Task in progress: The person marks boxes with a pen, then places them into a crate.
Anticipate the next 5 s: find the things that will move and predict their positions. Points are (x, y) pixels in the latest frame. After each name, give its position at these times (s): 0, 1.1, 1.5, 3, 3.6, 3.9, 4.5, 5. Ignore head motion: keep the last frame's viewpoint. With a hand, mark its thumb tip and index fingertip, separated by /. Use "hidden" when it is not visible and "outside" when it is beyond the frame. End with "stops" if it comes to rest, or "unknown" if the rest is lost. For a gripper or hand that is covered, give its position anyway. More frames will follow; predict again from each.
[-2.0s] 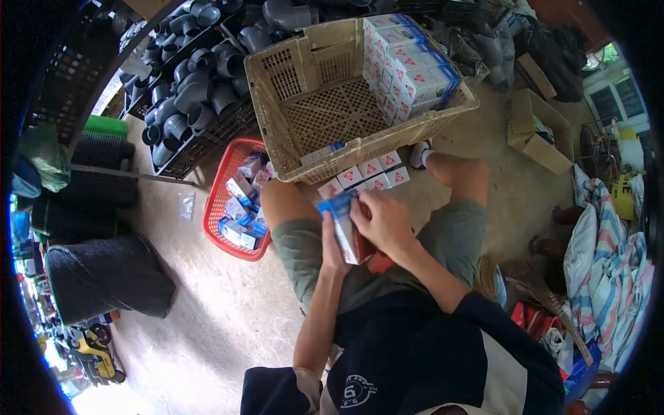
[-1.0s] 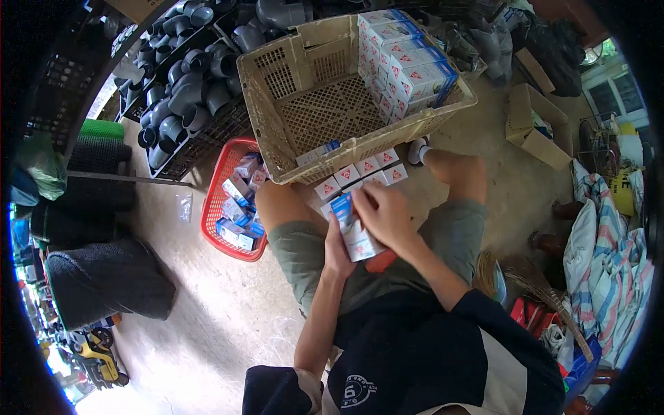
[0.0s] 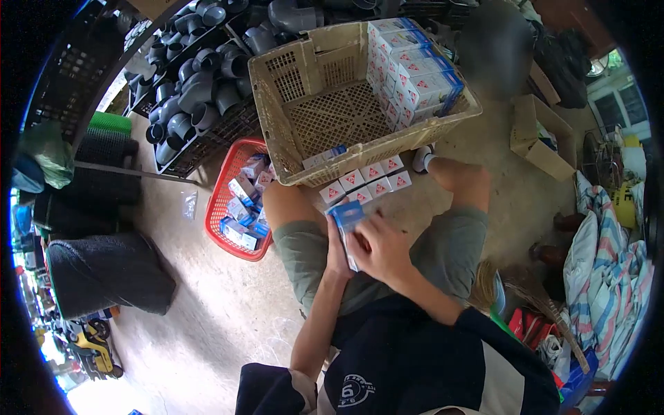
blue and white product box: (348, 226) (364, 247) (356, 244) (378, 299) (367, 284) (383, 294) (329, 253) (341, 273)
dark red cloth: (363, 243) (367, 205) (365, 221) (436, 219) (401, 271) (404, 240) (387, 289) (394, 271)
left hand: (321, 217)/(354, 204) (331, 217)/(360, 210) (333, 215)/(361, 209) (348, 259)/(361, 245) (331, 263)/(351, 230) (354, 271)/(367, 252) (288, 251)/(326, 222) (308, 251)/(337, 231)
right hand: (352, 234)/(364, 233) (352, 201)/(362, 208) (355, 208)/(367, 214) (376, 240)/(388, 240) (388, 257)/(395, 262) (383, 234)/(393, 234) (369, 281)/(383, 280) (377, 261)/(386, 260)

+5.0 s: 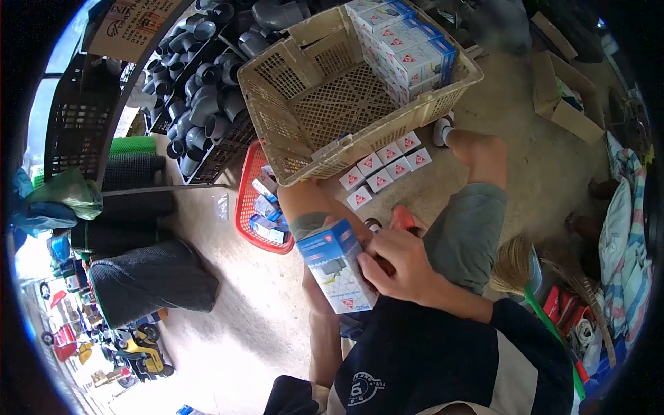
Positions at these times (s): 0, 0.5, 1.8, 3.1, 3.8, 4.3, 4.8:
blue and white product box: (337, 268) (334, 247) (359, 252) (315, 96) (315, 90) (306, 94) (306, 94)
blue and white product box: (333, 148) (333, 148) (333, 148) (333, 148) (333, 148) (343, 147) (303, 137)
dark red cloth: (380, 267) (372, 286) (381, 227) (422, 179) (420, 184) (424, 186) (406, 199)
left hand: (302, 250)/(332, 227) (306, 239)/(337, 225) (358, 257)/(335, 241) (311, 100)/(315, 80) (313, 97)/(316, 77) (335, 161)/(359, 138) (255, 137)/(275, 98)
right hand: (360, 257)/(372, 256) (351, 281)/(364, 278) (352, 214)/(370, 215) (379, 190)/(390, 189) (379, 192)/(392, 192) (383, 194)/(394, 193) (374, 183)/(385, 185)

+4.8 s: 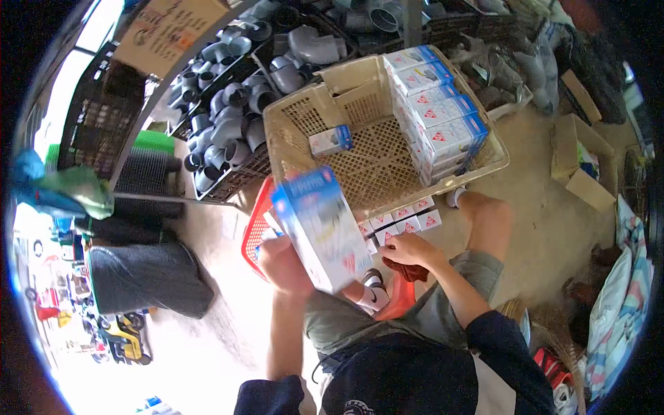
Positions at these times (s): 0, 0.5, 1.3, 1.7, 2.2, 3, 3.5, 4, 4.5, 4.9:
blue and white product box: (322, 228) (345, 314) (349, 376) (329, 344) (285, 328) (296, 342) (291, 327) (310, 338) (319, 365) (325, 373)
dark red cloth: (409, 270) (387, 324) (376, 391) (411, 354) (370, 361) (317, 364) (297, 356) (324, 355) (302, 342) (345, 321)
left hand: (276, 233)/(299, 177) (306, 306)/(339, 277) (302, 377)/(326, 318) (295, 369)/(315, 329) (241, 325)/(274, 290) (255, 324)/(282, 290) (268, 309)/(296, 302) (267, 323)/(300, 301) (289, 339)/(303, 296) (289, 333)/(317, 302)
right hand: (381, 251)/(392, 252) (331, 355)/(343, 354) (379, 355)/(384, 359) (315, 410)/(329, 407) (301, 373)/(314, 371) (294, 325)/(313, 330) (280, 335)/(293, 336) (297, 312)/(312, 323) (284, 312)/(297, 315) (270, 338)/(287, 342)

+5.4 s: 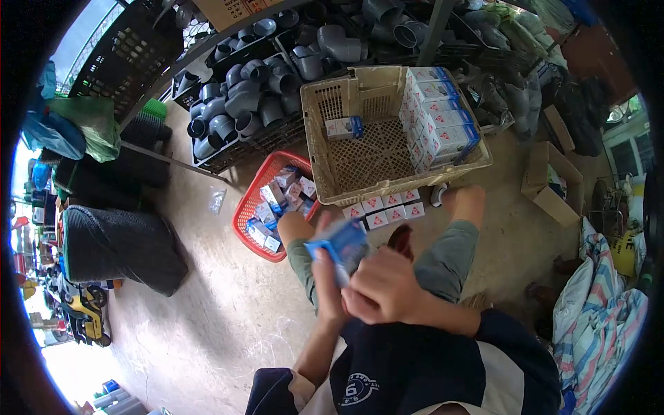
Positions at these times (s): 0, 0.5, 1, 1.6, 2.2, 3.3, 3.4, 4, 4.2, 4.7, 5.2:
blue and white product box: (340, 252) (336, 256) (335, 259) (343, 263) (352, 225) (355, 246) (326, 246) (353, 271) (363, 266) (375, 292) (372, 300)
dark red cloth: (399, 244) (378, 289) (387, 285) (387, 275) (394, 225) (385, 226) (375, 268) (391, 278) (393, 261) (376, 244) (412, 222)
left hand: (312, 251)/(331, 219) (312, 251)/(319, 218) (297, 258)/(322, 221) (321, 253)/(351, 244) (343, 213)/(338, 208) (343, 228)/(334, 215) (313, 237)/(313, 223) (332, 258)/(336, 231) (335, 249)/(348, 225) (341, 255)/(355, 239) (329, 253)/(357, 241)
right hand: (348, 290)/(362, 288) (354, 276)/(370, 277) (373, 259)/(384, 264) (366, 260)/(380, 262) (377, 219)/(388, 221) (364, 220)/(376, 223) (360, 256)/(371, 258) (375, 255)/(383, 259) (376, 246)/(387, 249) (358, 227)/(370, 230) (348, 251)/(364, 251)

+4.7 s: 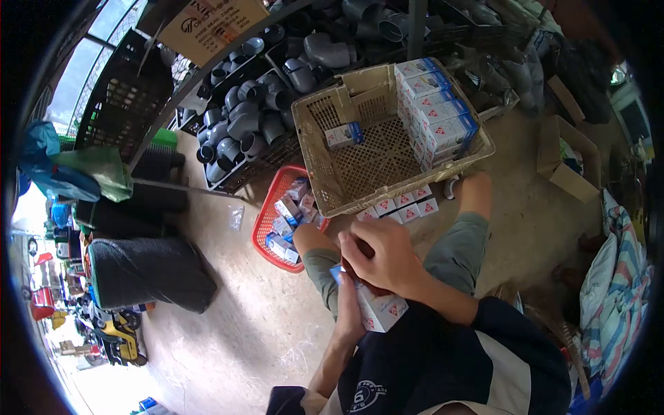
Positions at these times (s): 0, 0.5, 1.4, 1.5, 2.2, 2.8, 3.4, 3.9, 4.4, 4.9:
blue and white product box: (373, 302) (371, 310) (374, 306) (360, 299) (357, 256) (358, 240) (380, 282) (362, 215) (365, 142) (362, 151)
dark red cloth: (362, 259) (396, 234) (386, 266) (389, 263) (432, 228) (428, 252) (406, 290) (427, 225) (414, 227) (416, 225)
left hand: (335, 270)/(353, 251) (324, 269)/(353, 254) (356, 285)/(364, 274) (352, 277)/(351, 257) (333, 242)/(362, 234) (324, 234)/(352, 219) (385, 281)/(370, 260) (370, 226)/(342, 193) (372, 148)/(364, 132) (363, 160)/(368, 139)
right hand: (342, 245)/(356, 246) (335, 269)/(351, 267) (369, 242)/(379, 254) (369, 254)/(378, 265) (373, 253)/(389, 259) (362, 272)/(380, 273) (373, 240)/(390, 245) (411, 205)/(417, 213) (383, 245)/(385, 243) (384, 239)/(388, 237)

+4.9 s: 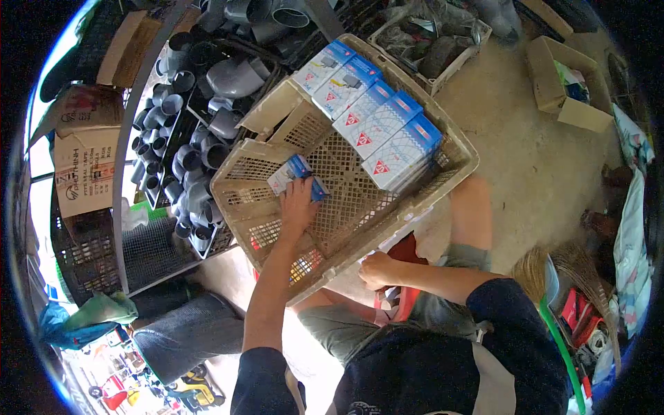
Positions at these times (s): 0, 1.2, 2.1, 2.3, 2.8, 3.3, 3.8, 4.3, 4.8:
blue and white product box: (312, 191) (303, 190) (297, 197) stops
dark red cloth: (403, 254) (409, 247) (406, 246) (403, 248) (402, 262) (407, 261) (408, 263) (427, 245) (419, 249)
left hand: (316, 203)/(311, 179) (307, 201)/(311, 180) (308, 266)/(307, 245) outside outside outside outside (344, 339)/(339, 321) (380, 232)/(358, 203)
right hand: (368, 285)/(374, 277) (375, 274)/(374, 268) (374, 274)/(372, 263) (377, 274)/(378, 265) (377, 276)/(382, 263) (377, 275)/(384, 260) (379, 275)/(385, 261) (390, 260)/(398, 247) (391, 269)/(393, 260)

